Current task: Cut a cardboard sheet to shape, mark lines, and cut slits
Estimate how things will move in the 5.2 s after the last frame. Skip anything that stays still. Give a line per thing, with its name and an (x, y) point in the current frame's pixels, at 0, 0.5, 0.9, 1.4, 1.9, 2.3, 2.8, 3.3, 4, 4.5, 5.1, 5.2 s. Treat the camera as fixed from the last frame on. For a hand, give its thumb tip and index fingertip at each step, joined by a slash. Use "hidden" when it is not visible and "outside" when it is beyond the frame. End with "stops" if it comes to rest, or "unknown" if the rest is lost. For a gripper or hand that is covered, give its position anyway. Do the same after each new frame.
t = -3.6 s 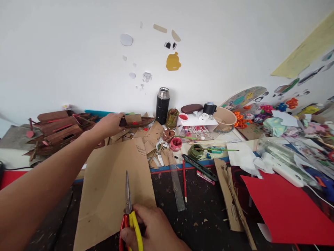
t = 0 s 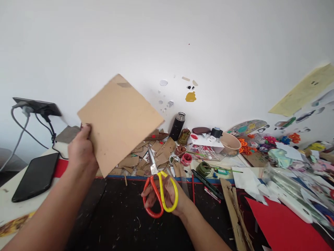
large brown cardboard sheet: (119, 123) (153, 148) (148, 147) (149, 145) (157, 143) (158, 142) (125, 116) (136, 119) (134, 116) (142, 123) (139, 122) (138, 121)
scissors with red and yellow handles: (156, 177) (164, 177) (168, 173) (170, 175) (177, 171) (178, 170) (163, 176) (154, 180) (147, 172) (151, 173) stops
left hand: (90, 125)/(92, 126) (126, 137)/(127, 136) (126, 137)/(125, 138) (132, 136)/(131, 137) (142, 140)/(143, 137) (155, 153)/(151, 139) (112, 125)/(107, 123) (116, 124)/(117, 122) (111, 122)/(115, 120) (126, 128)/(125, 126) (123, 127)/(123, 126) (122, 127)/(121, 126)
right hand: (168, 176)/(145, 178) (168, 167)/(154, 175) (170, 165)/(163, 170) (170, 162)/(165, 166) (177, 159)/(175, 160) (179, 159)/(176, 160) (156, 174)/(154, 173) (142, 182)/(144, 178) (136, 174)/(139, 172) (141, 177)/(143, 172) stops

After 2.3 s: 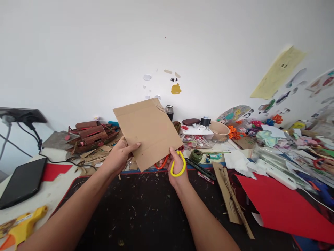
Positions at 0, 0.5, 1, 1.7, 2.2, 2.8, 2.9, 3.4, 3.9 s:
large brown cardboard sheet: (148, 134) (110, 110) (123, 113) (120, 110) (128, 116) (125, 115) (124, 114) (125, 114) (125, 116)
scissors with red and yellow handles: (170, 158) (155, 164) (147, 170) (139, 163) (144, 165) (144, 164) (144, 164) stops
left hand: (144, 143)/(140, 132) (98, 120)/(93, 120) (102, 119)/(103, 117) (97, 116)/(101, 116) (112, 121)/(112, 121) (109, 120)/(110, 121) (108, 120)/(108, 121) (109, 120)/(111, 119) (114, 122)/(114, 121)
right hand: (169, 146)/(167, 150) (147, 162)/(147, 164) (134, 172)/(138, 171) (127, 164)/(132, 165) (133, 169)/(137, 166) (133, 168)/(136, 166) (132, 168)/(135, 165) (133, 167)/(136, 164) (136, 165)/(139, 165)

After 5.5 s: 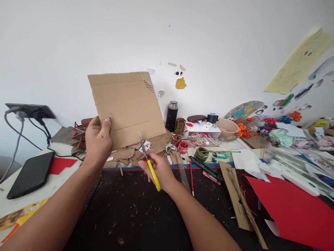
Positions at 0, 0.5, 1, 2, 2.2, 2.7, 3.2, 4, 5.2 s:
large brown cardboard sheet: (127, 110) (130, 111) (131, 113) (130, 112) (130, 113) (130, 112) (131, 111) (137, 116) (138, 118)
left hand: (110, 117)/(113, 115) (114, 117)/(115, 115) (114, 116)/(114, 116) (114, 117)/(114, 118) (114, 118)/(114, 119) (114, 118)/(114, 119) (115, 118)/(116, 117) (123, 121)/(122, 121) (123, 123)/(122, 122)
right hand: (136, 163)/(141, 163) (137, 163)/(141, 162) (137, 162)/(141, 164) (140, 161)/(143, 165) (143, 161)/(143, 165) (139, 162)/(141, 164) (134, 167)/(140, 163) (139, 159)/(145, 165) (142, 159)/(148, 166)

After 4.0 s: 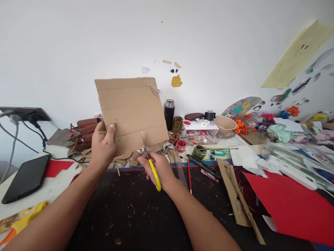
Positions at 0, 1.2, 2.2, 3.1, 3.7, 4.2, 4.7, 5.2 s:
large brown cardboard sheet: (132, 116) (133, 118) (133, 117) (134, 117) (136, 119) stops
right hand: (135, 159)/(142, 164) (138, 159)/(145, 166) (135, 160)/(141, 164) (132, 165)/(140, 161) (135, 159)/(143, 165) (136, 158)/(146, 167) (139, 158)/(146, 167) (143, 158)/(144, 166)

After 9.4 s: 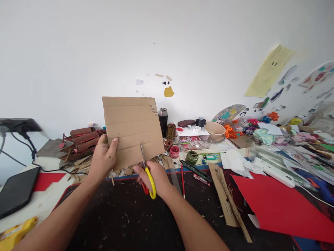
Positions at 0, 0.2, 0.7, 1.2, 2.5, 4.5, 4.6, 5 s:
large brown cardboard sheet: (134, 130) (135, 133) (135, 134) hidden (134, 131) hidden (127, 126) (138, 133)
scissors with red and yellow handles: (146, 168) (146, 168) (147, 168) (147, 168) (145, 168) (156, 159) (158, 157) (164, 155)
right hand: (132, 167)/(137, 173) (132, 167)/(137, 172) (133, 166)/(138, 173) (137, 164)/(142, 176) (134, 169)/(139, 177) (148, 152)/(148, 158) (151, 150)/(151, 156) (159, 145)/(157, 149)

